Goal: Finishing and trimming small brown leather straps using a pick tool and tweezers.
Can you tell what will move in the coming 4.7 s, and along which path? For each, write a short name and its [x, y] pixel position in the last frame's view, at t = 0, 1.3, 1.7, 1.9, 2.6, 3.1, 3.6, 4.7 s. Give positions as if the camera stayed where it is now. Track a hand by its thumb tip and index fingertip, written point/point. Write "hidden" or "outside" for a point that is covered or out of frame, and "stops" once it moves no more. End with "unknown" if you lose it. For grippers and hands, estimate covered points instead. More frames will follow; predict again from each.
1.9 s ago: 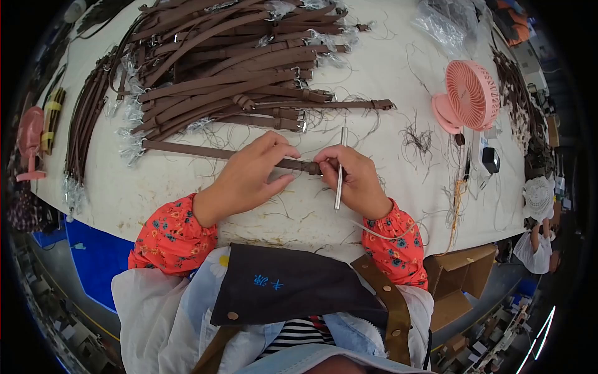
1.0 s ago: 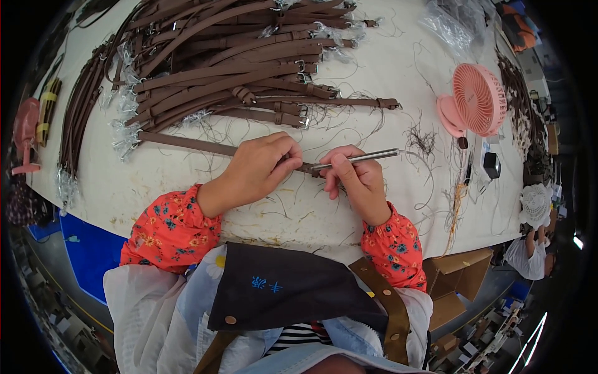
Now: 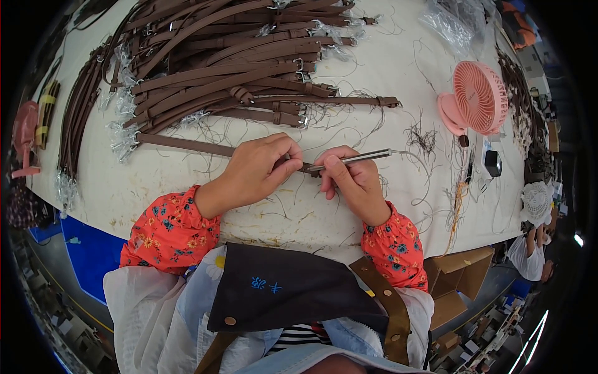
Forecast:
right hand: [330, 158]/[320, 177] [333, 154]/[326, 183] [332, 154]/[321, 177] [331, 155]/[318, 173] [348, 146]/[330, 151] [338, 154]/[325, 181] [332, 157]/[325, 189] [352, 145]/[333, 157]

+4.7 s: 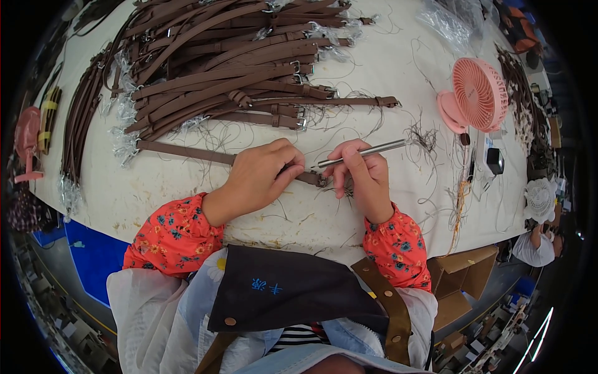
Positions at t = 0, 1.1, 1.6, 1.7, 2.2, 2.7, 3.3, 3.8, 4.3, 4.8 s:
metal pen-shaped tool with cord: [362, 153] [350, 158] [371, 154] [374, 155] [332, 171] [343, 166] [370, 152] [362, 154] stops
brown leather strap with buckle: [228, 159] [228, 158] [217, 184] [219, 193] stops
brown leather strap with buckle: [229, 116] [229, 116] [229, 116] [227, 115] [243, 152] [241, 141] stops
left hand: [297, 170]/[296, 163] [292, 165]/[290, 161] [282, 171]/[286, 158] [275, 141]/[280, 123] [296, 177]/[302, 157] [234, 149]/[234, 130] [295, 163]/[295, 154] [298, 160]/[293, 153] [297, 160]/[293, 154] [298, 152]/[296, 143]
right hand: [352, 146]/[333, 158] [331, 155]/[326, 188] [354, 147]/[337, 147] [357, 144]/[341, 141] [305, 182]/[312, 161] [316, 169]/[322, 159] [358, 142]/[344, 130] [342, 149]/[329, 171] stops

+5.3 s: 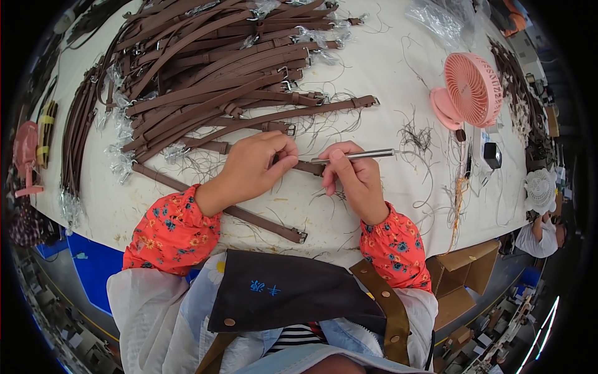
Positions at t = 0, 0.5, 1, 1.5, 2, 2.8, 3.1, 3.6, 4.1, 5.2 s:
left hand: [293, 161]/[290, 156] [292, 162]/[287, 157] [290, 170]/[288, 159] [292, 179]/[290, 163] [294, 180]/[287, 172] [291, 176]/[292, 169] stops
right hand: [336, 151]/[321, 166] [335, 150]/[320, 161] [347, 147]/[332, 150] [348, 146]/[330, 152] [344, 149]/[329, 172] [333, 157]/[327, 188] [329, 159]/[327, 192] [326, 159]/[325, 192] [327, 158]/[325, 191] [331, 155]/[327, 188]

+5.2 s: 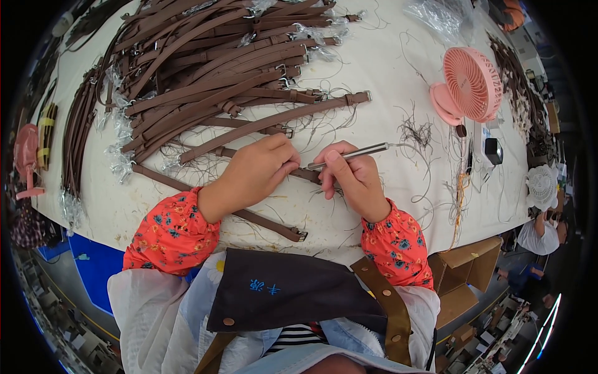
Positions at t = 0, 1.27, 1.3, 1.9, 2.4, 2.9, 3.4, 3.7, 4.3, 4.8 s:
metal pen-shaped tool with cord: [349, 156] [363, 153] [367, 152] [362, 136] [326, 168] [328, 171] [323, 168] [347, 159] [354, 155] [361, 150]
brown leather strap with buckle: [232, 153] [223, 165] [221, 165] [220, 172] stops
brown leather strap with buckle: [273, 120] [273, 120] [273, 120] [254, 141] [223, 158] [229, 162] [228, 154] stops
left hand: [292, 168]/[291, 162] [286, 174]/[289, 163] [284, 184]/[288, 173] [265, 151]/[272, 132] [215, 143]/[210, 129] [295, 170]/[292, 159] [243, 155]/[250, 134] [282, 182]/[290, 162] [286, 169]/[283, 162] [288, 165]/[290, 152]
right hand: [330, 151]/[327, 186] [346, 147]/[330, 150] [348, 145]/[333, 146] [348, 136]/[350, 121] [305, 178]/[306, 160] [310, 180]/[308, 164] [309, 176]/[308, 166] [327, 158]/[324, 138] [339, 150]/[322, 154] [351, 142]/[333, 147]

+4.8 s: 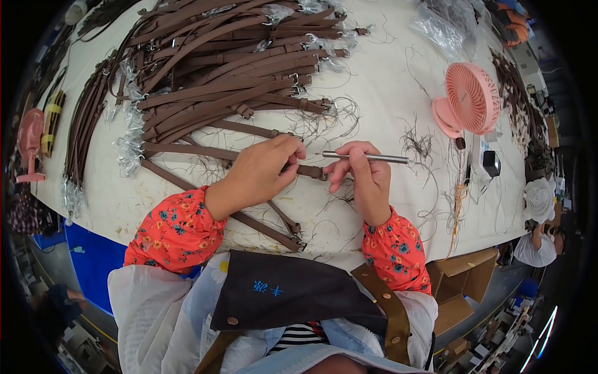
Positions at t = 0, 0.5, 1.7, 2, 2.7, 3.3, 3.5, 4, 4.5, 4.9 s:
metal pen-shaped tool with cord: [365, 157] [369, 155] [477, 180] [470, 180] [447, 194] [362, 177] [351, 183] [348, 181] [342, 182] [341, 184]
black thread snips with orange string: [468, 166] [468, 166] [468, 166] [469, 168] [422, 182] [340, 180] [333, 183] [333, 179] [328, 178] [326, 179]
left hand: [294, 169]/[297, 157] [297, 170]/[297, 159] [294, 175]/[286, 166] [300, 169]/[295, 171] [291, 167]/[299, 166] [293, 166]/[296, 170] [293, 166]/[295, 170] unknown
right hand: [357, 148]/[339, 153] [362, 146]/[342, 150] [480, 163]/[485, 162] [468, 171]/[473, 167] [437, 187]/[433, 173] [333, 185]/[340, 172] [320, 192]/[333, 173] [323, 185]/[333, 166] stops

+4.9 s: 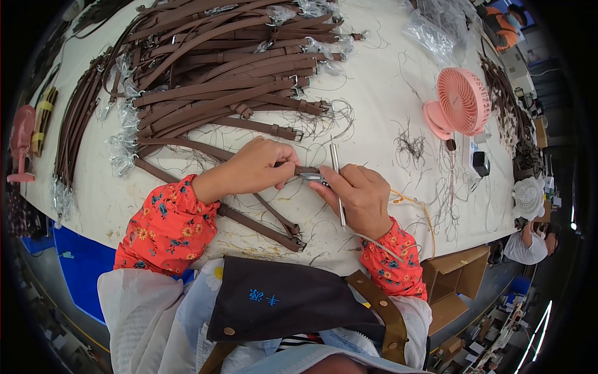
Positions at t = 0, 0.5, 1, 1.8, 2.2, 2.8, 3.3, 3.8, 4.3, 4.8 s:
metal pen-shaped tool with cord: [338, 184] [336, 185] [340, 185] [333, 187] [341, 185] [334, 186] [332, 189] [334, 188] [332, 189] [378, 156]
black thread snips with orange string: [323, 180] [321, 180] [324, 178] [320, 179] [326, 180] [322, 179] [321, 180] [320, 181] [320, 182] [367, 151]
right hand: [318, 185]/[327, 169] [317, 184]/[326, 171] [321, 183]/[330, 170] [316, 185]/[328, 176] [318, 183]/[330, 173] [316, 185]/[330, 179] [315, 185]/[329, 182] [315, 185]/[331, 182] [314, 186]/[330, 184] [357, 153]/[368, 142]

